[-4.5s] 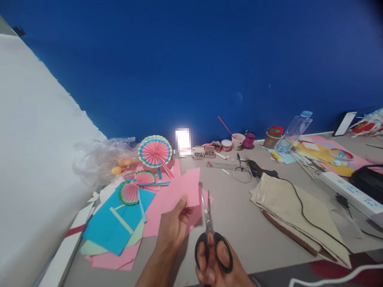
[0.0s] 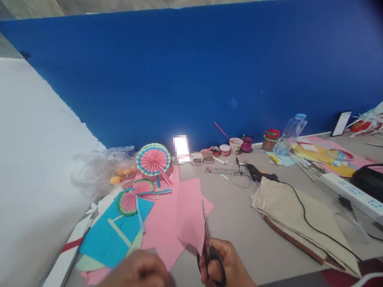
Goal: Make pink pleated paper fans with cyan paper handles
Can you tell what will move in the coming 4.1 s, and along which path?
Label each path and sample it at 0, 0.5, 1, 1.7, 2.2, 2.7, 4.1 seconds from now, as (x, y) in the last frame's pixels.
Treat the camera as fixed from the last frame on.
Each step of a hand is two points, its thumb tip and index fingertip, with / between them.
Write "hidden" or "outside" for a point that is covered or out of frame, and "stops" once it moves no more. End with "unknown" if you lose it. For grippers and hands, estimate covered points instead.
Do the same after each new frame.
black-handled scissors: (208, 243) (209, 260) (212, 253) (211, 253) (213, 251) (210, 247) (217, 245)
large pink paper sheet: (190, 214) (182, 233) (184, 237) (176, 249) (176, 247) (176, 241) (181, 248)
narrow pink paper strip: hidden hidden hidden (194, 249) (196, 245) (190, 239) (197, 249)
right hand: (200, 273)/(202, 269) outside (220, 283)/outside (223, 282)/(203, 283) (223, 267)/outside (228, 272)/outside (228, 269)/outside

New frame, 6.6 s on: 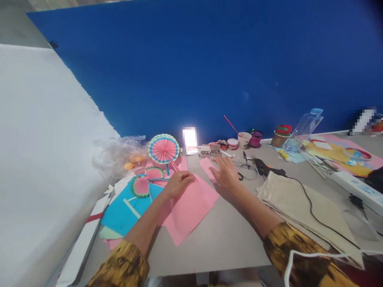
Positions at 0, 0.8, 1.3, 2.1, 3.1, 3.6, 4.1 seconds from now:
large pink paper sheet: (190, 206) (188, 209) (188, 210) (191, 219) (210, 202) (210, 201) (210, 198)
left hand: (195, 178)/(194, 183) (183, 193)/(184, 184) (185, 193)/(183, 188) (193, 187)/(183, 190) (224, 221)/(216, 200) (221, 219)/(216, 213) (221, 217)/(217, 211)
right hand: (211, 169)/(210, 162) (206, 187)/(208, 186) (206, 196)/(210, 192) (206, 191)/(209, 189) (214, 189)/(218, 187) (216, 186)/(219, 190) (219, 188)/(220, 190)

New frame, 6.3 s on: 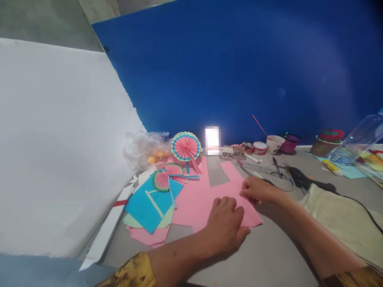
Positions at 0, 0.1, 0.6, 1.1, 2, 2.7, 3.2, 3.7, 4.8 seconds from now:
large pink paper sheet: (235, 205) (235, 205) (235, 204) (235, 205) (238, 206) (238, 206) (239, 209) (240, 213) (242, 219)
left hand: (250, 232)/(242, 219) (250, 232)/(242, 219) (251, 233)/(242, 220) (250, 232)/(242, 219) (247, 227)/(241, 207) (236, 236)/(236, 230) (238, 238)/(237, 233) (236, 241)/(236, 234) (237, 243)/(235, 237)
right hand: (243, 196)/(246, 197) (243, 196)/(246, 197) (242, 195)/(246, 197) (243, 196)/(247, 198) (260, 168)/(259, 171) (264, 170)/(263, 174) (263, 170)/(263, 174) (265, 170)/(265, 174) (231, 195)/(233, 192)

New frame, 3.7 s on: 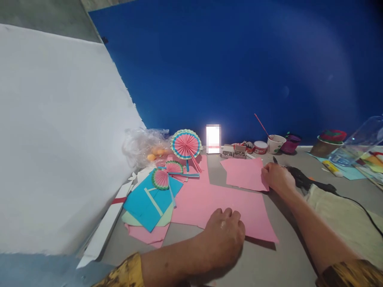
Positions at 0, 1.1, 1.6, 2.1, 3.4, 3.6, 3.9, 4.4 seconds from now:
large pink paper sheet: (241, 212) (242, 218) (245, 218) (245, 218) (237, 216) (237, 216) (237, 215) (236, 220)
left hand: (236, 240)/(236, 233) (238, 242)/(235, 236) (238, 243)/(236, 238) (240, 246)/(237, 240) (226, 202)/(217, 194) (226, 202)/(218, 193) (225, 203)/(216, 185) (211, 199)/(208, 195)
right hand: (266, 170)/(265, 173) (231, 194)/(233, 191) (235, 183)/(236, 186) (239, 181)/(240, 185) (233, 185)/(232, 189) (235, 183)/(234, 187) (236, 182)/(235, 186) (240, 181)/(239, 184)

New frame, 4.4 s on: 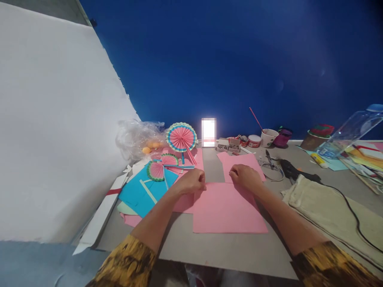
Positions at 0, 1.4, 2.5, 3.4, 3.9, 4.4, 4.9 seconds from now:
large pink paper sheet: (228, 208) (218, 214) stops
green-edged pink fan with cyan handles: (156, 170) (169, 158) (212, 197) (211, 186) (211, 186) (211, 186) (212, 191)
left hand: (205, 189)/(202, 186) (158, 162)/(162, 164) (196, 189)/(199, 194) (195, 180)/(198, 174) (194, 180)/(199, 175) (194, 180)/(199, 175) (190, 189)/(195, 188)
right hand: (233, 172)/(232, 175) (216, 187)/(217, 192) (231, 205)/(230, 209) (231, 194)/(226, 196) (231, 193)/(227, 195) (231, 194)/(227, 195) (235, 190)/(230, 190)

